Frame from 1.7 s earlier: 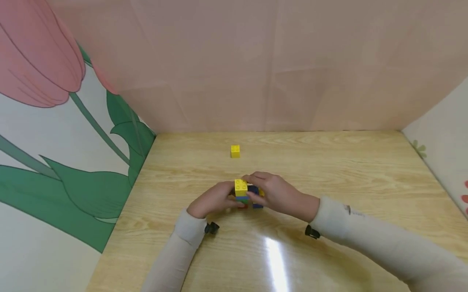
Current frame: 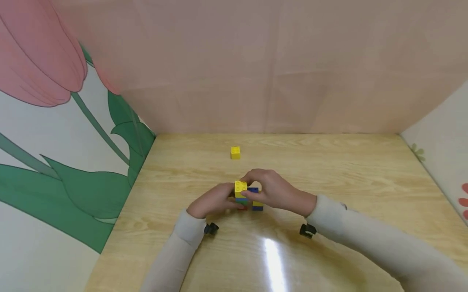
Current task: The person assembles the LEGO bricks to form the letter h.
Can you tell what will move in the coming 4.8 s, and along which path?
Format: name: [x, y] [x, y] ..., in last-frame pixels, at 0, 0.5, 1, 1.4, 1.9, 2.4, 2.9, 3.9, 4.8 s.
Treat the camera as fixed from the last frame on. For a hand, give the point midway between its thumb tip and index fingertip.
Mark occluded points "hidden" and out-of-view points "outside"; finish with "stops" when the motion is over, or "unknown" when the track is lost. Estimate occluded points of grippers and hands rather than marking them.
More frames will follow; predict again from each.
right hand: [250, 190] [250, 191] [250, 191] [249, 185] [257, 161] [261, 156] [261, 155] [250, 149] [247, 150]

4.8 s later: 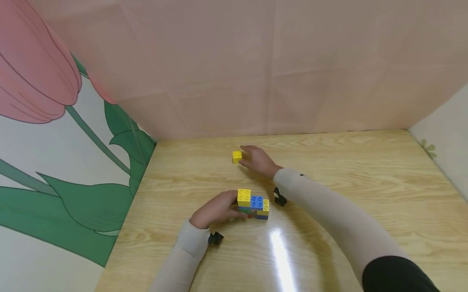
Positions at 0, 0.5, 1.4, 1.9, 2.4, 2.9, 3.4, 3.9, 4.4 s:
small yellow square brick: [237, 157] [237, 157] [241, 159] [245, 160] [244, 164] [244, 164] [245, 169] [245, 177] [244, 182]
right hand: [248, 153] [248, 154] [252, 157] [256, 158] [256, 163] [257, 164] [257, 168] [258, 176] [258, 182]

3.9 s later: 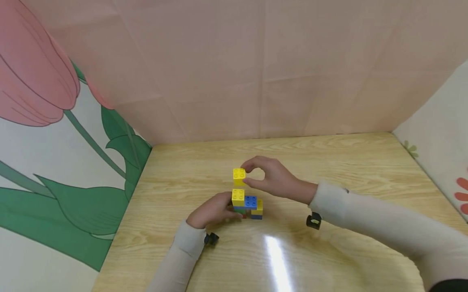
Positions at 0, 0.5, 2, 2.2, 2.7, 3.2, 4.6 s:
small yellow square brick: [239, 176] [238, 180] [237, 188] stops
right hand: [251, 176] [251, 181] [249, 188] [249, 189] [249, 189] stops

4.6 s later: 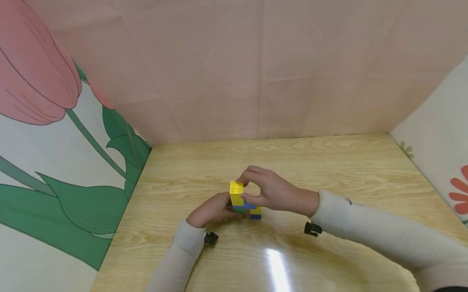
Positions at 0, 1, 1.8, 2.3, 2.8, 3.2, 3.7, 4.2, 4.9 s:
small yellow square brick: [236, 189] [236, 188] [238, 188] [237, 188] [237, 188] [237, 188] [237, 188] [236, 188] [237, 175]
left hand: [254, 207] [254, 208] [254, 207] [255, 207] [245, 197] [233, 195] [241, 202] [242, 201] [242, 196]
right hand: [248, 192] [248, 191] [248, 190] [253, 185] [272, 185] [274, 198] [273, 203] [269, 204] [269, 200]

